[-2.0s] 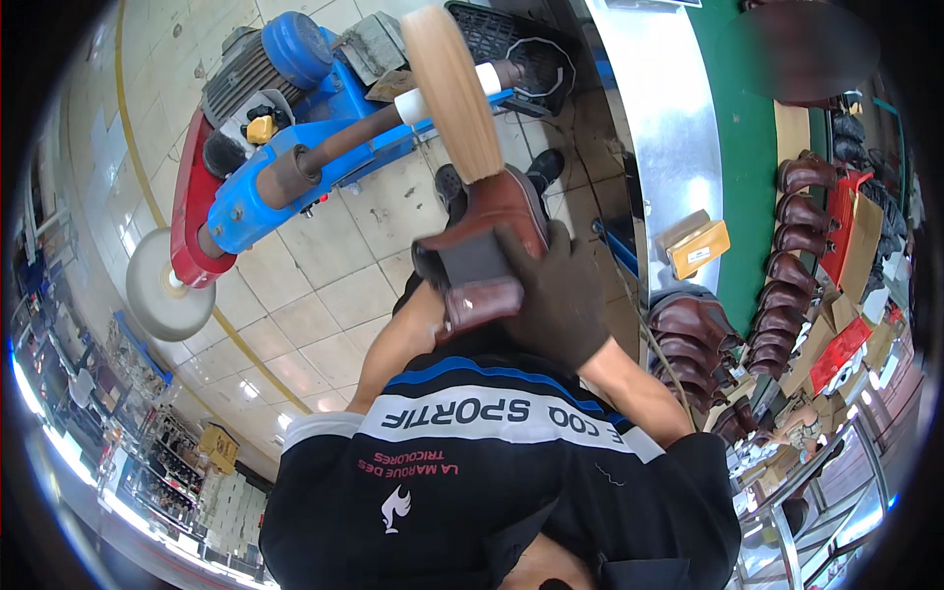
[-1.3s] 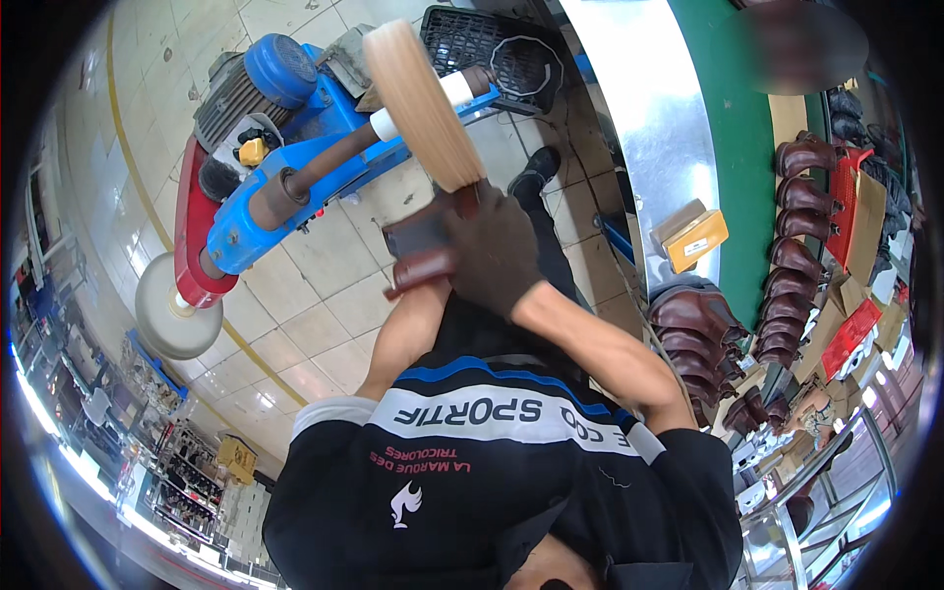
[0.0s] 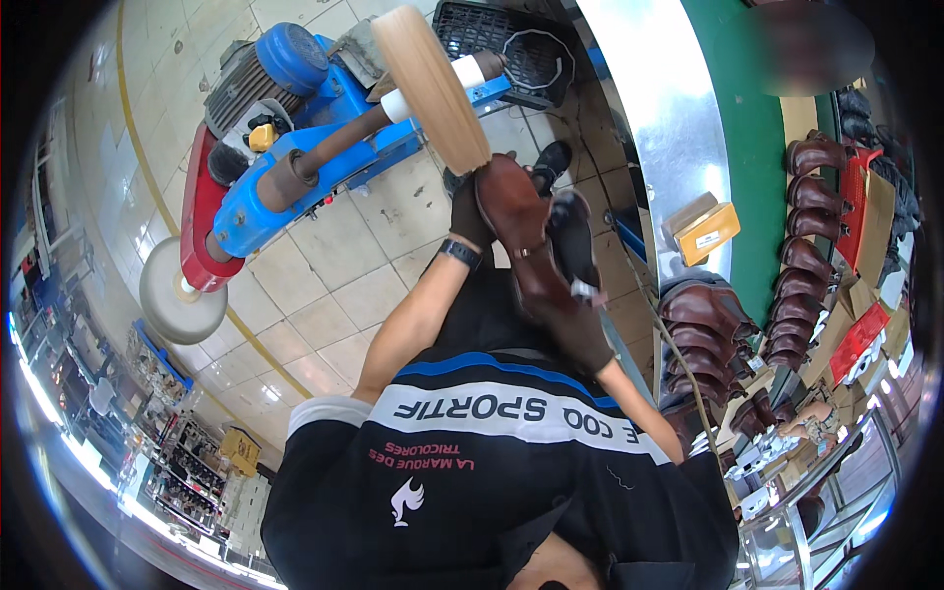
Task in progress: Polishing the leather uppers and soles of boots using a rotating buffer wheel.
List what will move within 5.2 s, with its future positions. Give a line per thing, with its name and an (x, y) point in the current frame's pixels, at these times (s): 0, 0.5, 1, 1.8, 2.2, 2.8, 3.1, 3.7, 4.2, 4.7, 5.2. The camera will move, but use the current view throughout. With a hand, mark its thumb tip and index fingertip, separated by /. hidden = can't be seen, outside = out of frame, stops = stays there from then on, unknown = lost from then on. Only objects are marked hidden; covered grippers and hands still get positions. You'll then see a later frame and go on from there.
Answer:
brown leather ankle boot: (534, 236) (537, 207) (516, 182) (512, 222) (507, 218) (454, 185) (475, 190) (464, 186) (453, 195) (476, 235) (503, 227)
left hand: (476, 165)/(515, 157) (490, 163)/(489, 146) (463, 146)/(462, 133) (426, 159)/(454, 155) (397, 209)/(412, 195) (365, 126)/(365, 127) (380, 139)/(392, 153) (365, 162)/(382, 167) (350, 190)/(371, 193) (430, 270)/(423, 252) (495, 290)/(472, 217)
right hand: (529, 303)/(549, 262) (520, 255)/(521, 231) (495, 217)/(494, 194) (516, 270)/(518, 243) (571, 216)/(544, 219) (538, 173)/(516, 176) (542, 184)/(543, 167) (522, 160)/(526, 153) (496, 159)/(506, 150) (503, 177)/(511, 156) (494, 230)/(499, 202)

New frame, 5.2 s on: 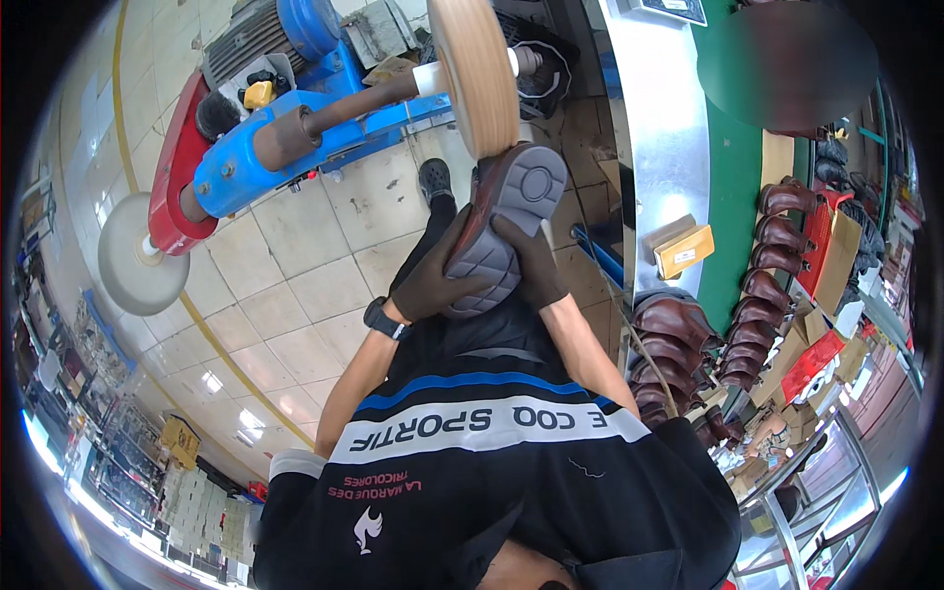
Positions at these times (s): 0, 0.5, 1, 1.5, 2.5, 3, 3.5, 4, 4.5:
brown leather ankle boot: (501, 224) (489, 228) (495, 225) (501, 232) (514, 187) (514, 189) (507, 181) (510, 189) (498, 185)
left hand: (488, 286)/(470, 210) (485, 291)/(460, 216) (471, 246)/(468, 200) (449, 140)/(477, 149) (492, 146)/(488, 136) (461, 163)/(464, 152) (467, 156)/(465, 140) (464, 169)/(469, 153) (465, 156)/(459, 140)
right hand: (495, 225)/(498, 199) (484, 227)/(477, 207) (487, 241)/(485, 202) (516, 281)/(522, 216) (574, 215)/(547, 164) (587, 201)/(572, 155) (573, 186)/(561, 147) (566, 175)/(561, 131) (543, 162)/(537, 109)

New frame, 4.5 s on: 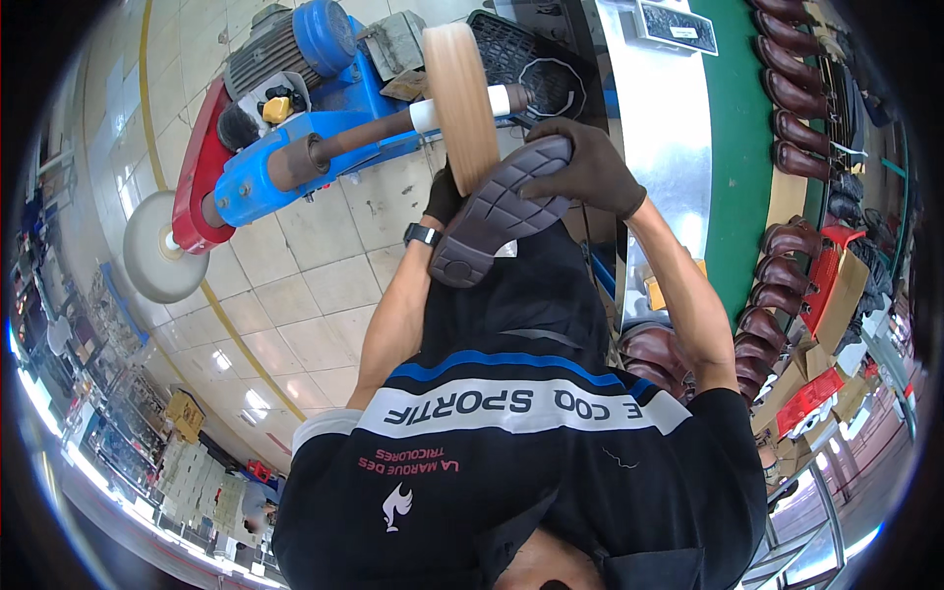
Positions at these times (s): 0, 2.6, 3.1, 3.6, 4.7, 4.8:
brown leather ankle boot: (499, 211) (454, 215) (465, 236) (468, 230) (519, 212) (524, 238)
left hand: (474, 176)/(470, 159) (401, 207)/(383, 180) (400, 237)/(414, 221) (388, 249)/(413, 244) (467, 152)/(474, 140) (442, 140)/(480, 145)
right hand: (532, 200)/(533, 147) (508, 203)/(508, 194) (516, 222)/(520, 212) (510, 232)/(524, 192) (505, 247)/(500, 238) (510, 288)/(509, 273)

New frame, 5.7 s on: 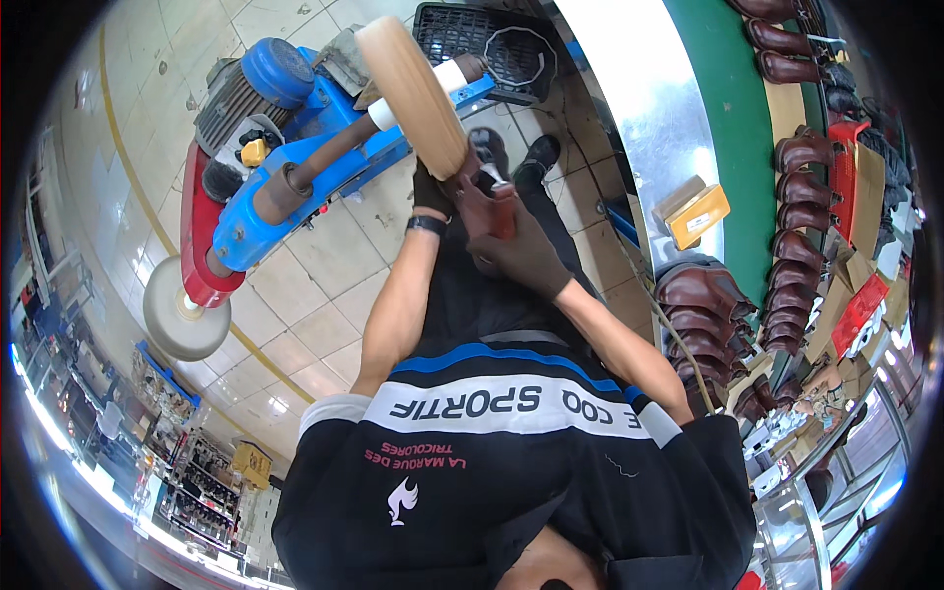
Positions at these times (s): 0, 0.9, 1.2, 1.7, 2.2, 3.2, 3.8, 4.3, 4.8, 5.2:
brown leather ankle boot: (481, 195) (446, 246) (453, 238) (678, 204) (752, 148) (797, 125) stops
brown leather ankle boot: (788, 68) (788, 68) (788, 68) (788, 68) (788, 68) (796, 78) (766, 80) (652, 201) (565, 305) (538, 241)
left hand: (424, 147)/(455, 137) (467, 237)/(474, 216) (479, 242)/(486, 220) (638, 253)/(660, 180) (731, 157)/(728, 149) (446, 197)/(438, 194) (492, 178)/(488, 168) (526, 148)/(534, 146) (500, 217)/(517, 229) (459, 173)/(483, 161)
right hand: (475, 251)/(495, 194) (479, 281)/(478, 207) (486, 283)/(477, 228) (755, 238)/(784, 211) (774, 147)/(777, 151) (753, 39)/(771, 67) (726, 51)/(739, 63) (638, 229)/(687, 154) (590, 340)/(543, 255) (542, 303)/(541, 224)

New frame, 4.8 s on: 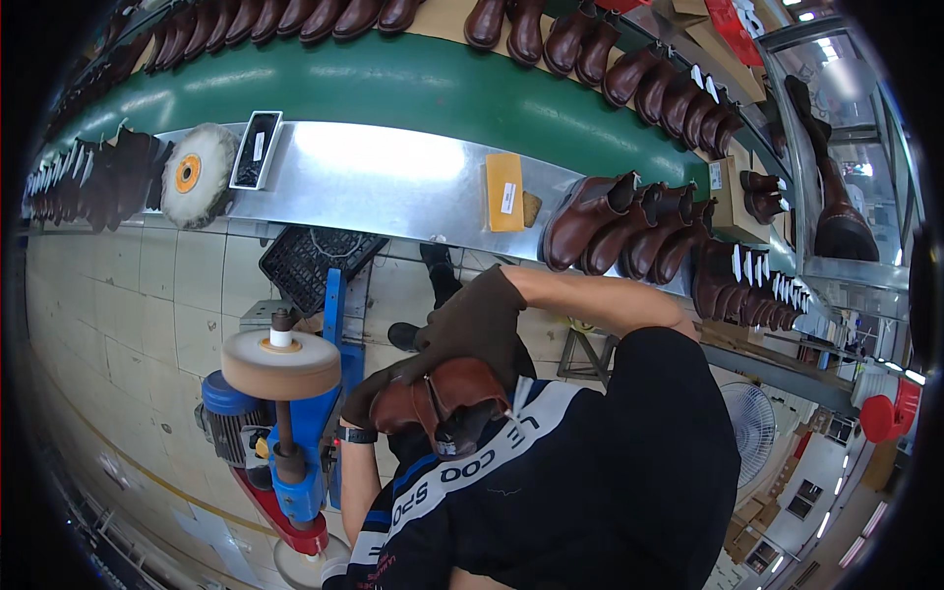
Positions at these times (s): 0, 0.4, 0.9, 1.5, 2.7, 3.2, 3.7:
brown leather ankle boot: (440, 401) (409, 370) (386, 339) (409, 353) (373, 383) (387, 384) (355, 392)
left hand: (383, 377)/(413, 363) (357, 365)/(367, 337) (361, 340)/(363, 329) (362, 355)/(364, 343) (339, 371)/(345, 346) (372, 358)/(378, 343) (362, 356)/(363, 340)
right hand: (505, 389)/(411, 381) (458, 397)/(408, 353) (378, 363)/(372, 362) (450, 376)/(436, 370) (404, 396)/(407, 390) (406, 405)/(377, 363) (387, 392)/(357, 358)

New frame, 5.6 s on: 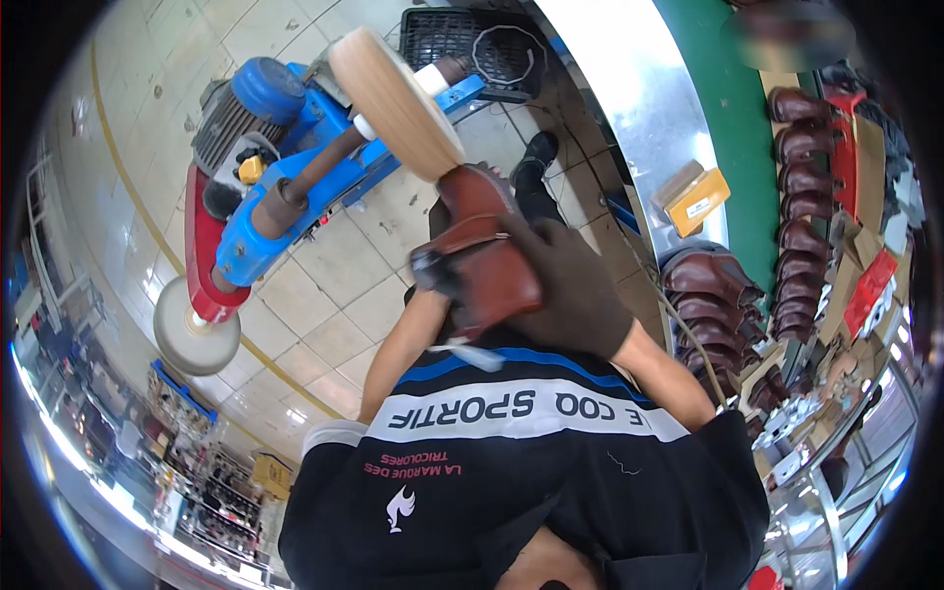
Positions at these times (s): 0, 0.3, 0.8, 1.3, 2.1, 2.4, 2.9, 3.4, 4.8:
brown leather ankle boot: (479, 254) (490, 192) (507, 239) (468, 212) (443, 200) (464, 189) (445, 190) (429, 200) (452, 239)
left hand: (460, 194)/(485, 175) (436, 152)/(460, 138) (415, 176)/(444, 169) (376, 192)/(395, 188) (352, 190)/(370, 214) (376, 170)/(386, 193) (358, 190)/(378, 215) (347, 208)/(370, 229) (458, 276)/(440, 203)
right hand: (506, 290)/(517, 234) (484, 221)/(483, 213) (521, 269)/(511, 252) (497, 211)/(473, 212) (497, 145)/(476, 164) (521, 140)/(486, 154) (493, 133)/(471, 155) (480, 116)/(445, 158) (440, 206)/(455, 198)

